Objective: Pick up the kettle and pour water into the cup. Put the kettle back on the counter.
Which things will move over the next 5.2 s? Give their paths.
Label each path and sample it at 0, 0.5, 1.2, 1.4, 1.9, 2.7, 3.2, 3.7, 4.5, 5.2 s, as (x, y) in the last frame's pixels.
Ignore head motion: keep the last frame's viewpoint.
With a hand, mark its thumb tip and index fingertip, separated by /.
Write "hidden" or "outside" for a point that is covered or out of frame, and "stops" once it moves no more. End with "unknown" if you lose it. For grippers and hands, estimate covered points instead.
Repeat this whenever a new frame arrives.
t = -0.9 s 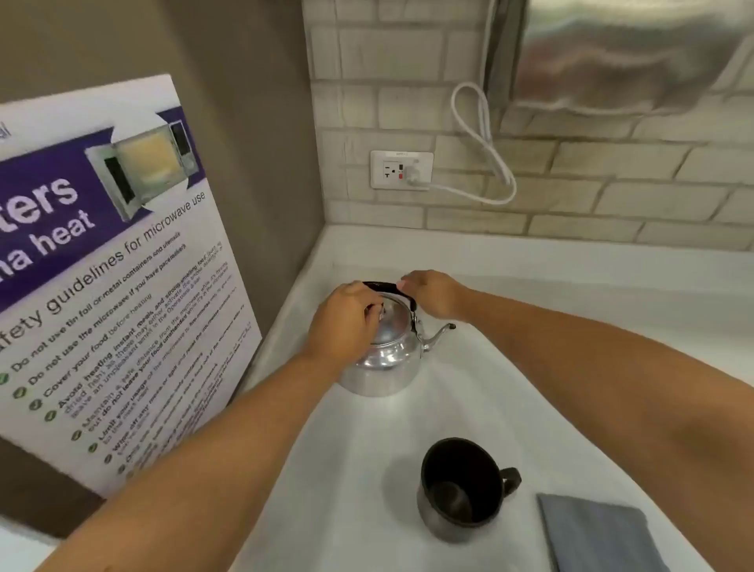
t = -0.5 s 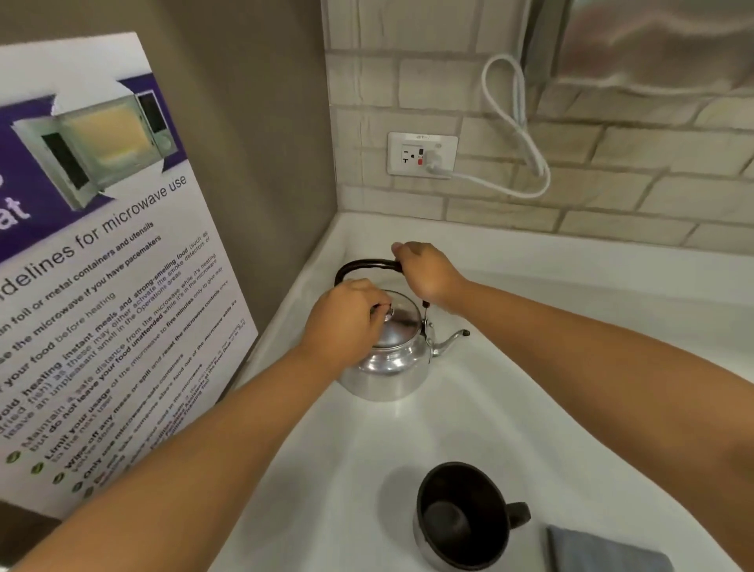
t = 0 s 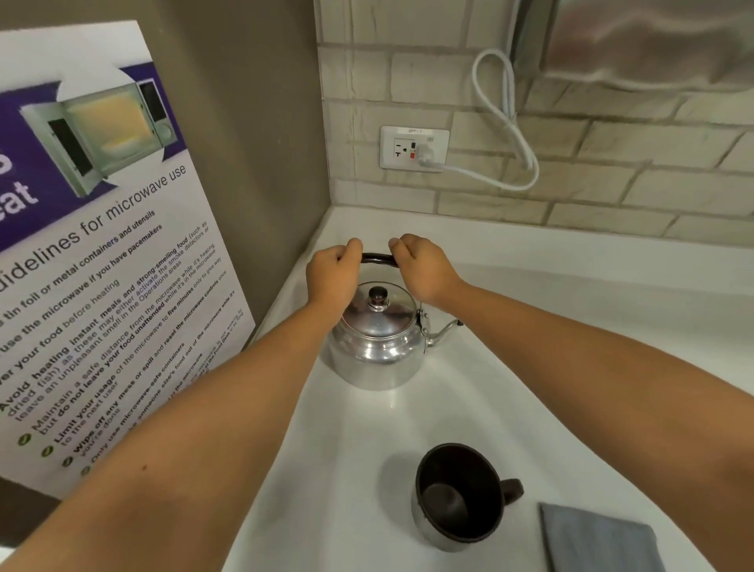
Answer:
silver kettle with black handle: (378, 336) (364, 328) (309, 476) (316, 468) (322, 469) (320, 448) (323, 443) (337, 461) (363, 391) (376, 334)
left hand: (355, 245)/(349, 273) (334, 227)/(324, 263) (312, 293)/(280, 354) (333, 299)/(299, 353) (377, 300)/(349, 335) (420, 287)/(390, 316) (430, 285)/(399, 319) (391, 299)/(357, 335) (329, 236)/(296, 258) (358, 246)/(347, 264)
right hand: (394, 238)/(403, 265) (500, 333)/(488, 355) (515, 425)/(535, 484) (516, 423)/(537, 483) (515, 423)/(540, 481) (517, 425)/(539, 486) (516, 424)/(540, 486) (519, 425)/(541, 484) (533, 389)/(539, 445) (408, 254)/(417, 277)

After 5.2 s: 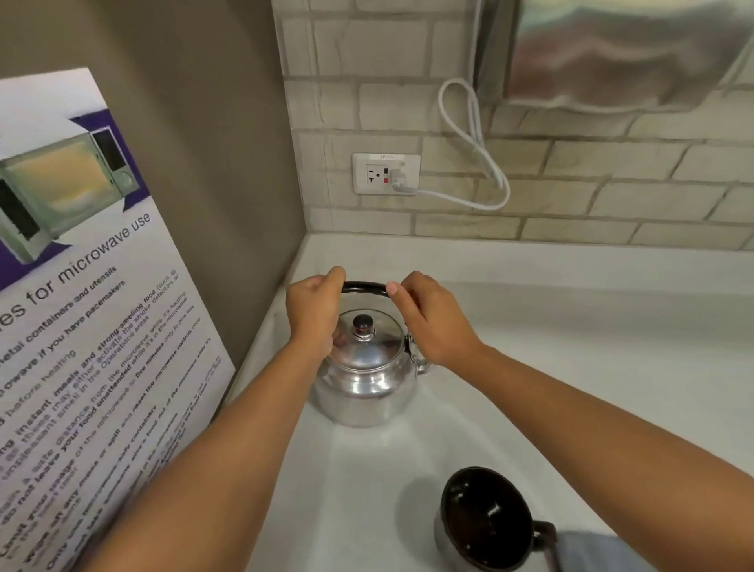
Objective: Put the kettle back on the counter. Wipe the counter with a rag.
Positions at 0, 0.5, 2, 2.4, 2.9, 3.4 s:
gray folded rag: (598, 554) (598, 554) (590, 484) (617, 466) outside (369, 508)
left hand: (340, 277)/(329, 296) (338, 255)/(325, 301) (404, 527)/(388, 467) (406, 526)/(388, 467) (351, 513)/(355, 480) outside/(373, 510)
right hand: (392, 282)/(402, 304) (386, 278)/(395, 297) (553, 504)/(547, 451) (577, 483)/(577, 436) outside outside

